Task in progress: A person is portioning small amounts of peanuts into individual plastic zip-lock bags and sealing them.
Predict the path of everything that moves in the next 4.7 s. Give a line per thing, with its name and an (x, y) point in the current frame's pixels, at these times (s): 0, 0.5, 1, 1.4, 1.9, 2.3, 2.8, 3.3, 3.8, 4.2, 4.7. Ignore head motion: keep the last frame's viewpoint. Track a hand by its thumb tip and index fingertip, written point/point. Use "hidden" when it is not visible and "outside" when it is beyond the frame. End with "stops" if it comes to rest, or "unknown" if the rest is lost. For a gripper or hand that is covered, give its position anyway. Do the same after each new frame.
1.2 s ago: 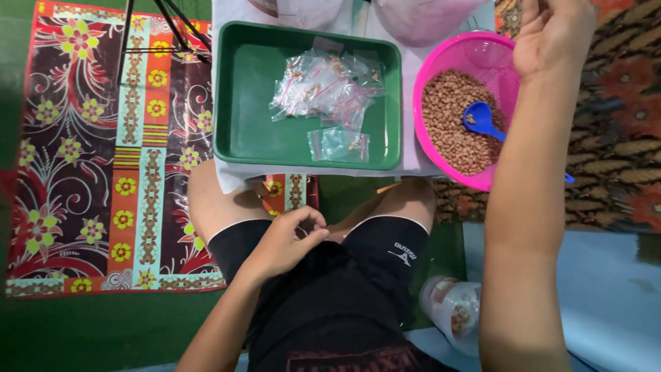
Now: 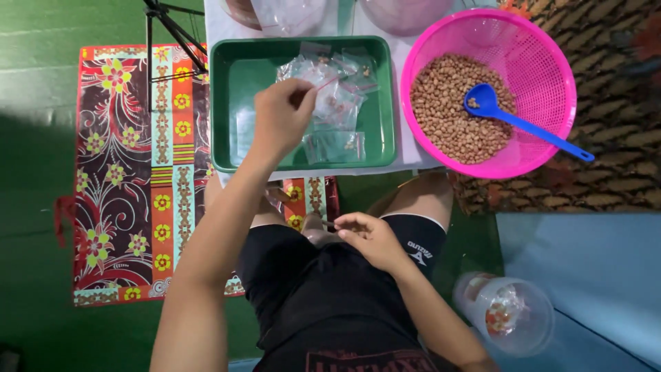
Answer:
small clear zip-lock bag: (322, 91) (324, 227) (327, 229) (328, 239) (331, 234) (339, 235) (452, 138) (483, 88) (480, 87) (483, 70) hidden
left hand: (317, 97)/(315, 97) (315, 229)/(318, 226) (325, 245)/(321, 243) (324, 236)/(319, 252) (322, 232)/(320, 227) (324, 237)/(324, 224) (321, 231)/(321, 224) (314, 233)/(316, 228) (309, 233)/(311, 228) (308, 232)/(310, 227) (314, 228)/(314, 221)
right hand: (338, 235)/(335, 222) (326, 237)/(326, 229) (331, 234)/(332, 230) (335, 238)/(334, 235) (333, 235)/(337, 222) (356, 227)/(352, 220) (482, 148)/(476, 155) (503, 69)/(508, 62) (505, 62)/(505, 52) (506, 45)/(503, 35) unknown

